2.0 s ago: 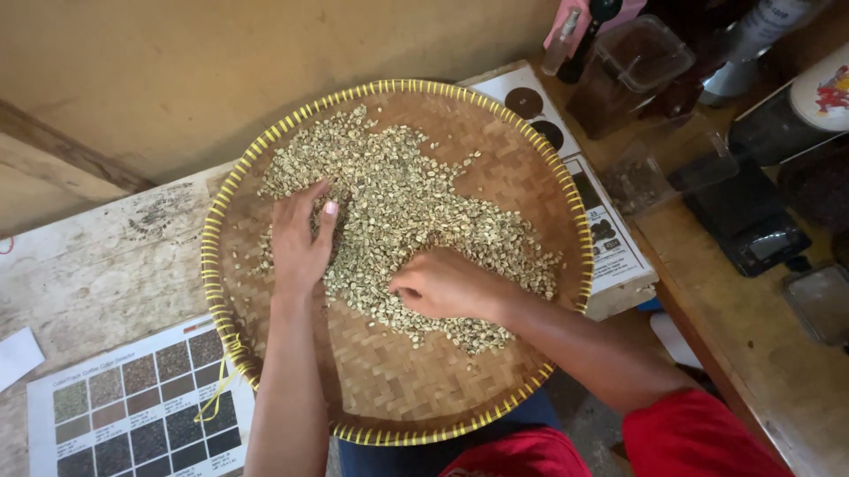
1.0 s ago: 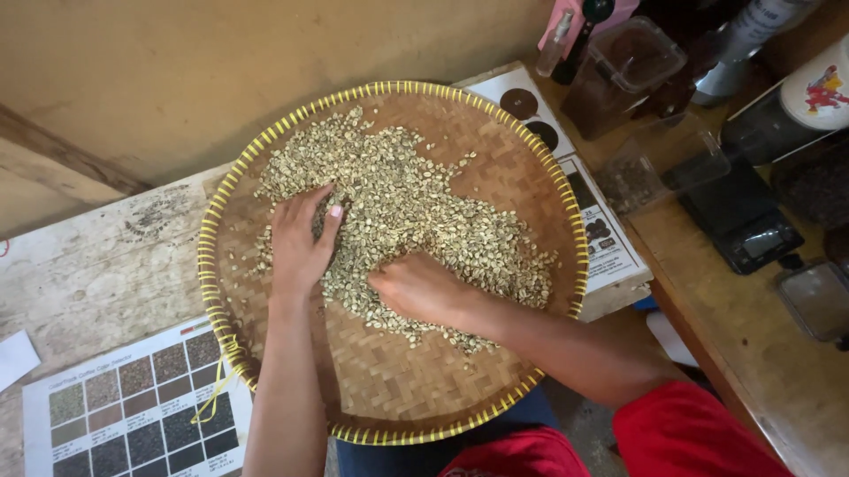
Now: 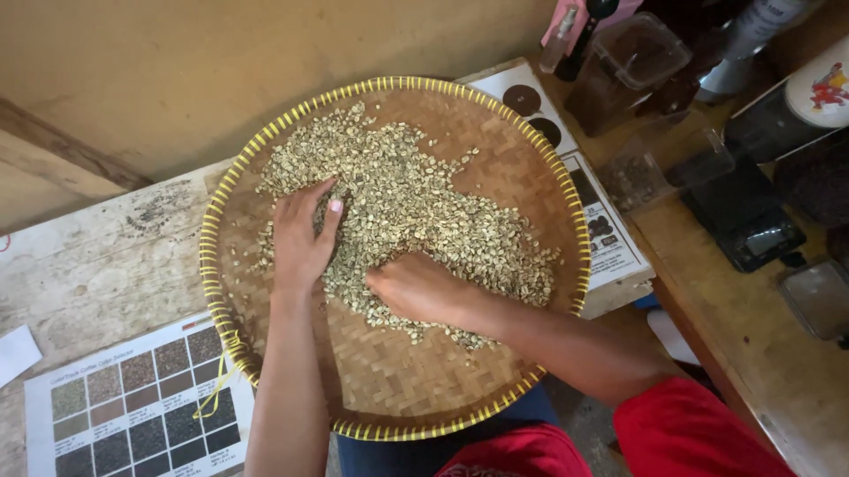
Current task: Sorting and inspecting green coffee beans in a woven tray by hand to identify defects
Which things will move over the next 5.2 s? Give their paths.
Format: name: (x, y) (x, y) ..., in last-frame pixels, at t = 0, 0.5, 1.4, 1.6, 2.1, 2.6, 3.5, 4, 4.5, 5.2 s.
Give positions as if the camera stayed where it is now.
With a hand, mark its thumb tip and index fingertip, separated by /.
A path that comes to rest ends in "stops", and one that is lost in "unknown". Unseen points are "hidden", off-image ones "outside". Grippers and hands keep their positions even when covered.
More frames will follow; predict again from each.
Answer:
pile of green coffee beans: (393, 217) (393, 217) (393, 217) (393, 217) (393, 217) (416, 214) (400, 218) (410, 214) (403, 218) (412, 233)
left hand: (337, 203)/(333, 183) (339, 202)/(335, 183) (345, 207)/(340, 182) (344, 204)/(338, 182) (337, 200)/(311, 180) (379, 219)/(395, 207) (186, 231)/(208, 196) (242, 215)/(262, 196) (311, 205)/(299, 185) (376, 246)/(391, 211)
right hand: (389, 290)/(376, 292) (442, 235)/(437, 230) (676, 110)/(666, 114) (493, 268)/(479, 248) (411, 326)/(388, 299) (442, 384)/(412, 361) (325, 403)/(304, 370) (286, 279)/(285, 251) (381, 251)/(379, 231) (412, 227)/(402, 215)

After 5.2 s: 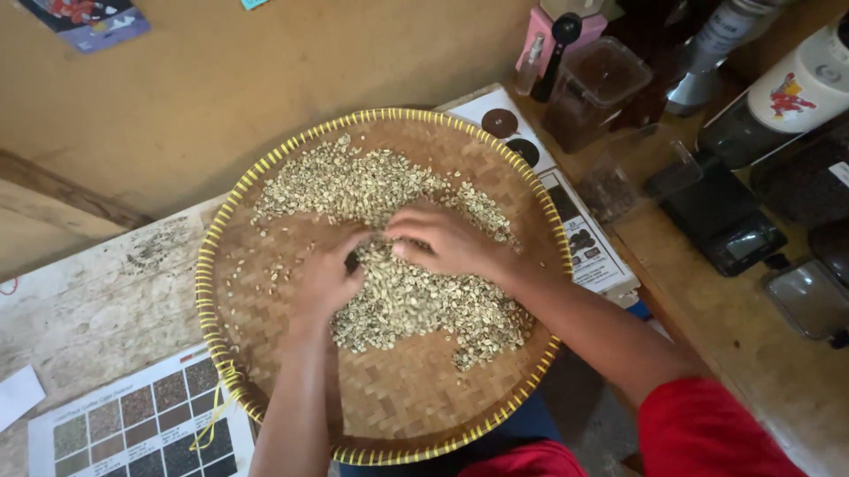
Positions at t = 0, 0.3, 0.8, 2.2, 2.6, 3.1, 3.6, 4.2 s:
left hand: (365, 266)/(378, 231) (348, 236)/(348, 223) (320, 233)/(319, 220) (345, 232)/(342, 209) (416, 285)/(395, 223) (396, 277)/(389, 219) stops
right hand: (396, 245)/(387, 235) (413, 187)/(407, 158) (321, 218)/(322, 201) (406, 235)/(396, 210) (414, 278)/(410, 276) (445, 333)/(454, 333) (453, 343)/(448, 344) (460, 346)/(443, 328)

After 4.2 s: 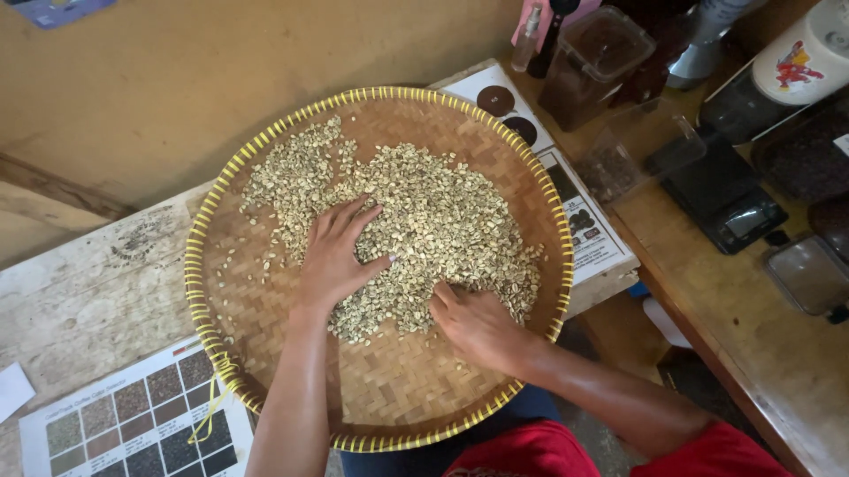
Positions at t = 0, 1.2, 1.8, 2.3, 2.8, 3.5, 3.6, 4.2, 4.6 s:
left hand: (394, 259)/(381, 205) (395, 257)/(380, 204) (392, 259)/(380, 204) (390, 259)/(378, 203) (391, 256)/(378, 202) (381, 238)/(368, 201) (380, 236)/(368, 201) (379, 234)/(368, 200) (373, 231)/(365, 200)
right hand: (460, 334)/(442, 316) (413, 305)/(397, 307) (398, 300)/(399, 305) (403, 335)/(401, 335) (401, 326)/(396, 332) (389, 336)/(373, 340) (389, 337)/(374, 341) (371, 334)/(363, 332) (371, 309)/(365, 325)

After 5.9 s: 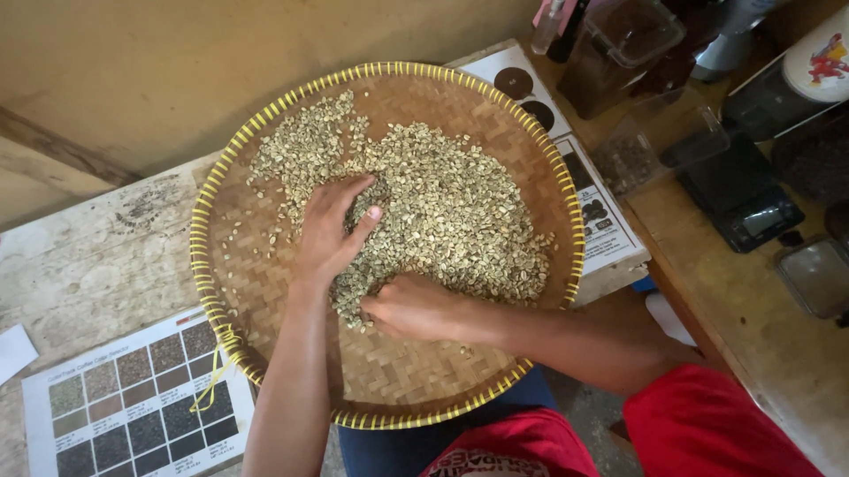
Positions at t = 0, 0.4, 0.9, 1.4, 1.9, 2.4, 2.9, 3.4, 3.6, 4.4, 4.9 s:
left hand: (381, 212)/(374, 179) (382, 210)/(375, 178) (380, 210)/(375, 179) (380, 211)/(374, 180) (380, 211)/(374, 180) (376, 208)/(371, 177) (367, 202)/(364, 174) (366, 204)/(365, 179) (364, 206)/(365, 181) (354, 202)/(354, 179) (290, 194)/(293, 175)
right hand: (384, 322)/(373, 315) (380, 330)/(375, 328) (374, 320)/(369, 311) (371, 323)/(368, 320) (384, 323)/(369, 307) (374, 314)/(363, 295) (395, 229)/(395, 239) (427, 327)/(444, 340) (491, 238)/(489, 251) (572, 160)/(568, 144) (361, 364)/(336, 334)

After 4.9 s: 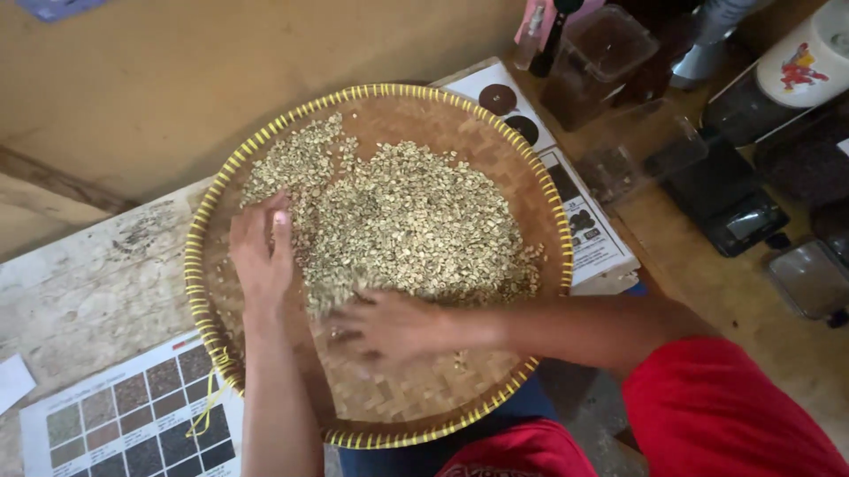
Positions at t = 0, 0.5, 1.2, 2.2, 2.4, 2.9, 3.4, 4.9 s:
left hand: (281, 214)/(283, 195) (257, 209)/(268, 191) (253, 215)/(256, 201) (377, 230)/(379, 201) (356, 219)/(361, 207) (418, 257)/(411, 215) (380, 230)/(377, 209) (367, 230)/(362, 210)
right hand: (356, 380)/(331, 350) (339, 312)/(328, 291) (272, 199)/(272, 173) (406, 258)/(399, 225) (403, 323)/(377, 284) (441, 257)/(424, 227) (423, 302)/(405, 269) (440, 219)/(440, 216)

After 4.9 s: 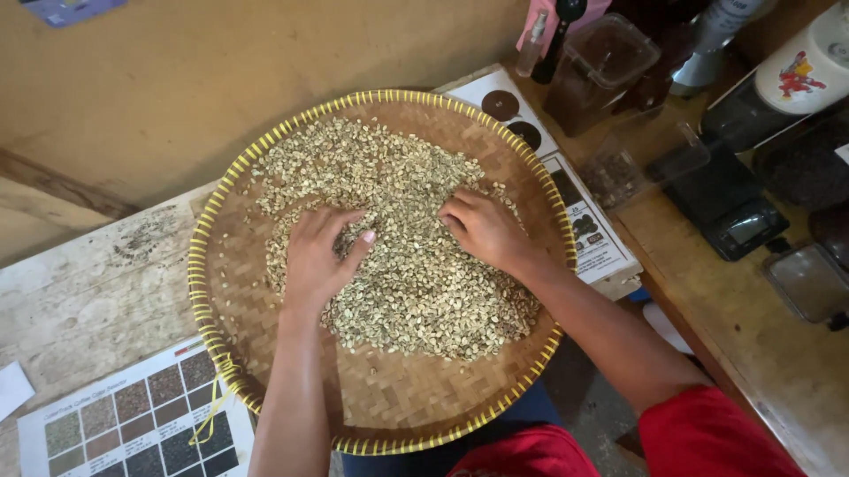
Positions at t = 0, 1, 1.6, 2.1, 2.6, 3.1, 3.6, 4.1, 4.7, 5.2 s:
left hand: (371, 235)/(365, 215) (366, 232)/(356, 212) (365, 230)/(356, 212) (365, 229)/(357, 210) (366, 229)/(357, 210) (362, 228)/(354, 210) (351, 221)/(343, 203) stops
right hand: (443, 224)/(442, 221) (439, 199)/(425, 194) (442, 170)/(440, 172) (439, 173)/(435, 195) (428, 226)/(424, 224) (403, 250)/(395, 250) (403, 245)/(405, 243) (398, 212)/(391, 219) (383, 238)/(382, 243) (378, 247)/(380, 247)

